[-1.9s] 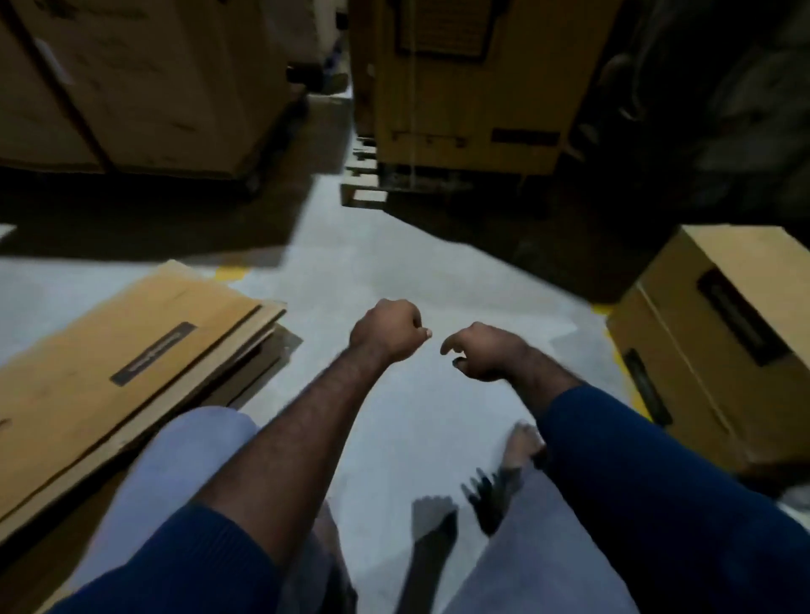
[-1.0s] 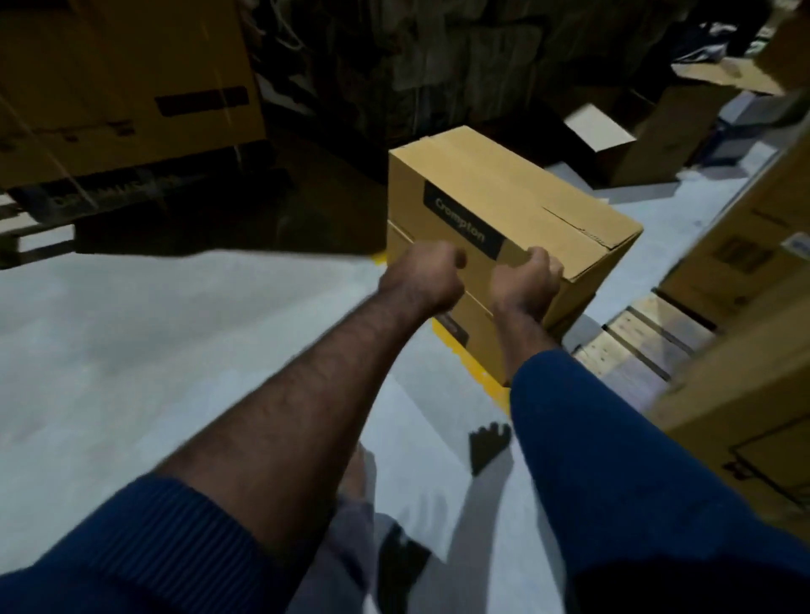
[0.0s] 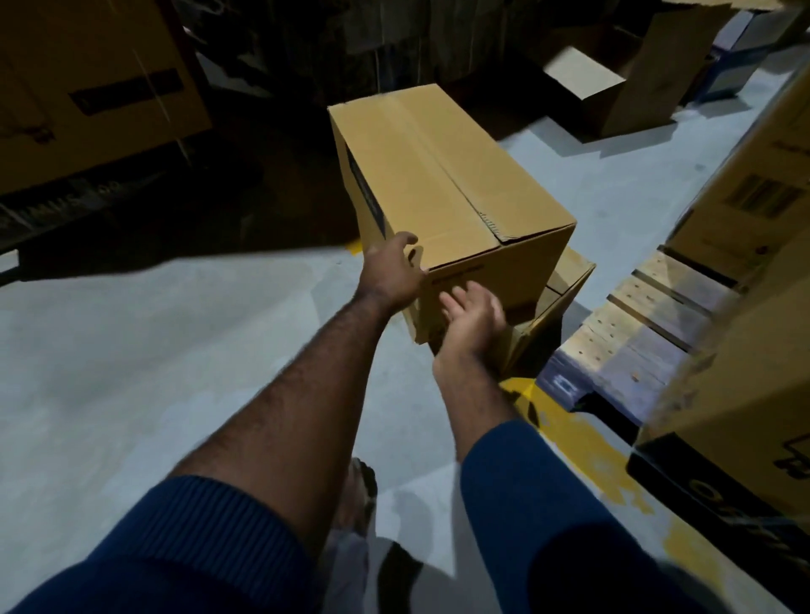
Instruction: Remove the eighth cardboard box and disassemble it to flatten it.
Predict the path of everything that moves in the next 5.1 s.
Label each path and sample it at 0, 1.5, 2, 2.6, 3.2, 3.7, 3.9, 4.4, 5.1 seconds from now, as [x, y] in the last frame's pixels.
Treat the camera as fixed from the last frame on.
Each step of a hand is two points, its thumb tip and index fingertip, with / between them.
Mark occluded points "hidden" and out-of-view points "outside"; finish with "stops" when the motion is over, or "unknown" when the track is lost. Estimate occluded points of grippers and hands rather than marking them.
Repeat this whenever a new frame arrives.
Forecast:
brown Crompton cardboard box: [443, 209] hidden outside outside outside [21, 601] [16, 611] outside [29, 574]

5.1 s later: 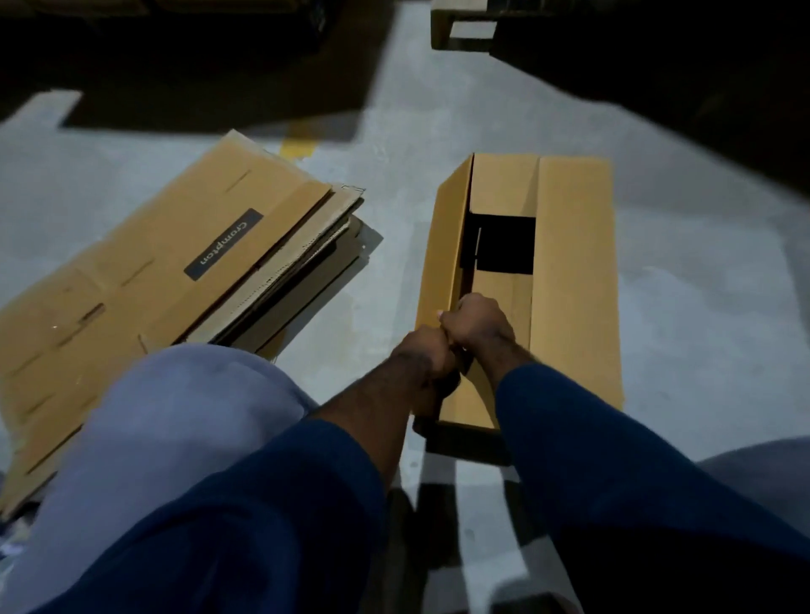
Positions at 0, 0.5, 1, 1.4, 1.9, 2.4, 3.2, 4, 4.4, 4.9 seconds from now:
brown Crompton cardboard box: [521, 291] [522, 320] [502, 341] [512, 335] [502, 334] [514, 341] [496, 342] [518, 344] [510, 342] [517, 345]
left hand: [455, 357]/[443, 360] [443, 365]/[421, 379] [446, 325]/[422, 333] [443, 307]/[434, 310] [442, 300]/[429, 310] [443, 257]/[434, 261] [459, 331]/[451, 330] [503, 410]/[501, 391] [511, 382]/[507, 364] [475, 314]/[470, 299]
right hand: [442, 311]/[456, 322] [434, 322]/[444, 334] [434, 282]/[451, 291] [439, 275]/[448, 282] [433, 265]/[447, 276] [442, 224]/[453, 227] [468, 331]/[477, 323] [618, 414]/[629, 409] [609, 397]/[624, 393] [604, 296]/[616, 297]

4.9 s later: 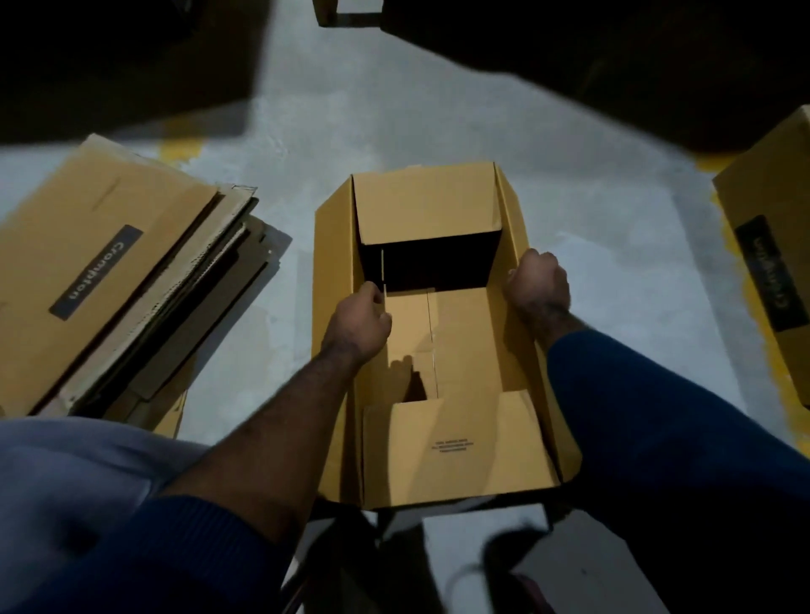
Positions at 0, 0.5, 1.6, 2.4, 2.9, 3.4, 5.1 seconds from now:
brown Crompton cardboard box: [437, 335] [439, 338] [433, 333] [431, 338] [426, 302] [428, 265] [423, 404]
left hand: [387, 311]/[380, 295] [363, 289]/[351, 248] [375, 309]/[368, 271] [383, 439]/[385, 444] [373, 428]/[371, 419] [379, 405]/[389, 401] [352, 348]/[342, 334]
right hand: [515, 271]/[527, 270] [502, 237]/[517, 236] [453, 266]/[457, 265] [446, 485]/[437, 474] [400, 485]/[407, 453] [441, 403]/[439, 396] [458, 329]/[470, 305]

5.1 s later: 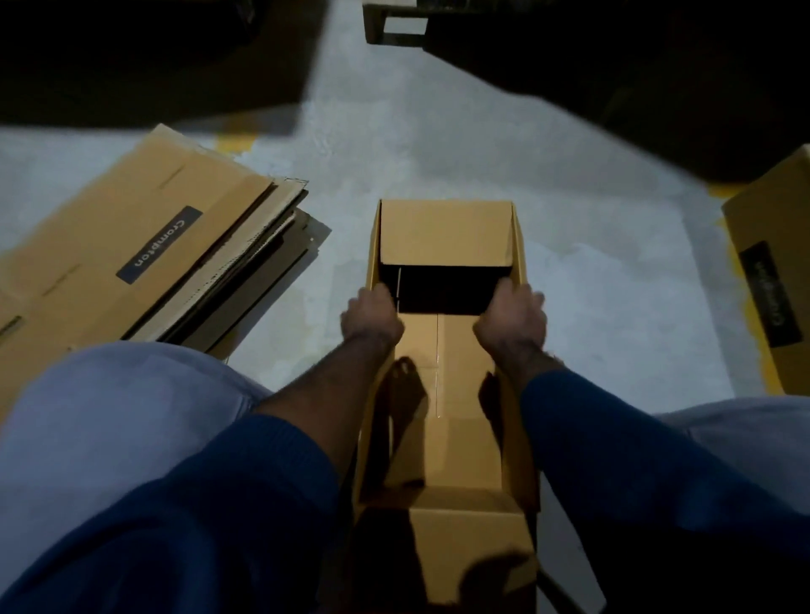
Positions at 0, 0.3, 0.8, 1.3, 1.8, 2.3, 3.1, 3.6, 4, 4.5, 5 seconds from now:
brown Crompton cardboard box: [445, 380] [445, 369] [448, 330] [448, 329] [450, 332] [447, 342] [443, 276] [386, 137] [444, 222] [487, 243] [481, 258]
left hand: [391, 321]/[383, 309] [418, 283]/[412, 270] [413, 225]/[417, 192] [423, 203]/[419, 202] [409, 211]/[403, 202] [390, 321]/[376, 330] [351, 284]/[341, 316] [315, 182]/[295, 203] [496, 317]/[483, 246] [441, 269]/[396, 280] [401, 297]/[399, 294]
right hand: [487, 309]/[498, 291] [445, 312]/[443, 280] [472, 211]/[464, 199] [475, 209]/[468, 201] [494, 207]/[496, 203] [426, 315]/[423, 312] [395, 308]/[395, 294] [448, 230]/[438, 213] [547, 295]/[522, 313] [497, 300]/[545, 288] [490, 329]/[554, 293]

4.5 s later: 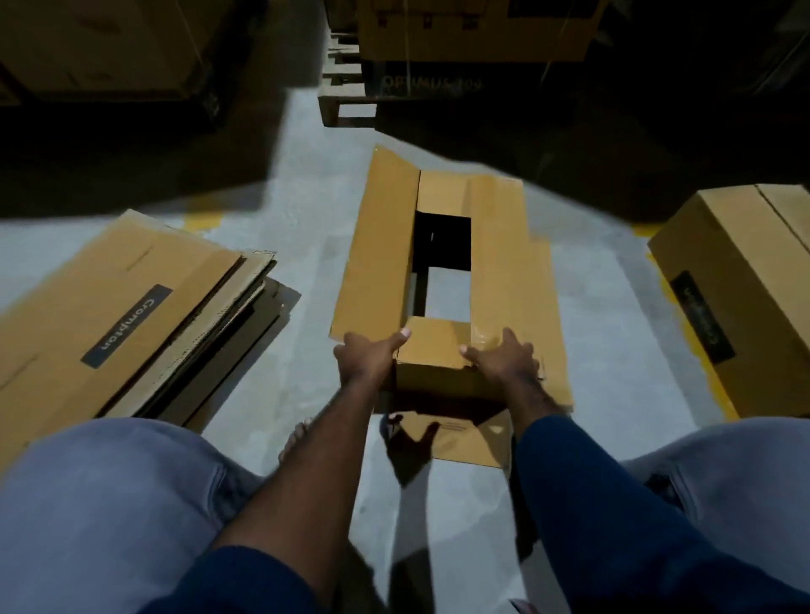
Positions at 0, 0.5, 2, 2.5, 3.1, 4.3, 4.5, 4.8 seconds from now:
brown Crompton cardboard box: [445, 297] [443, 310] [430, 341] [443, 350] [430, 355] [439, 343] [440, 346] [432, 349]
left hand: [405, 325]/[365, 339] [372, 354]/[369, 352] [376, 341]/[366, 347] [427, 359]/[410, 370] [452, 424]/[446, 430] [383, 326]/[376, 281] [380, 328]/[375, 281] [395, 332]/[393, 298]
right hand: [461, 348]/[503, 332] [458, 377]/[511, 336] [385, 284]/[390, 305] [504, 339]/[512, 321] [516, 389]/[521, 387] [505, 264]/[517, 276] [505, 255]/[513, 257] [505, 258]/[509, 258]

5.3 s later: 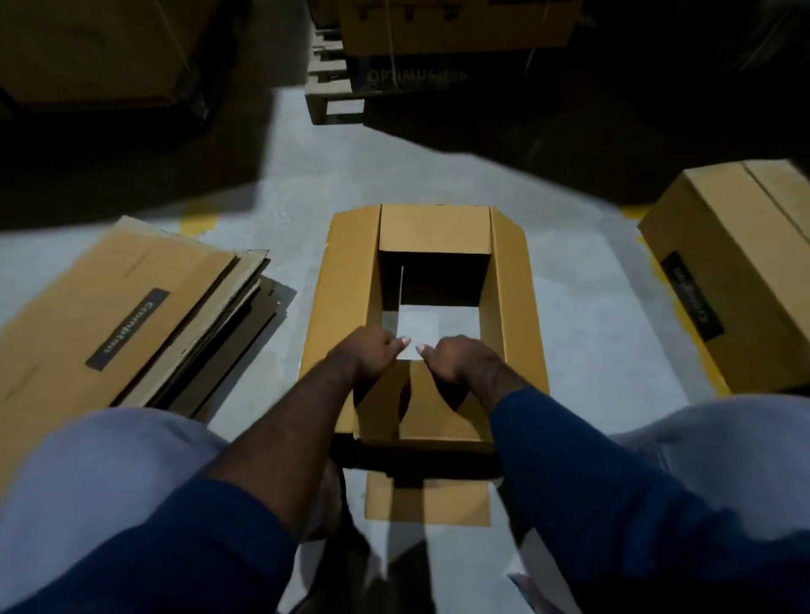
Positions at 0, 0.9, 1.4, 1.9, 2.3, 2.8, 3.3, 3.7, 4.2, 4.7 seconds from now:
brown Crompton cardboard box: [428, 335] [424, 346] [426, 352] [430, 368] [430, 410] [437, 433] [429, 402] [428, 390] [432, 353] [432, 369]
left hand: [408, 337]/[388, 364] [392, 445]/[394, 438] [412, 435]/[394, 420] [385, 376]/[354, 369] [360, 441]/[356, 448] [354, 460]/[310, 417] [388, 326]/[383, 307] [393, 321]/[383, 290] [402, 279]/[404, 246] [410, 270]/[405, 273]
right hand: [417, 345]/[444, 359] [440, 436]/[431, 437] [418, 435]/[431, 434] [498, 387]/[518, 377] unknown

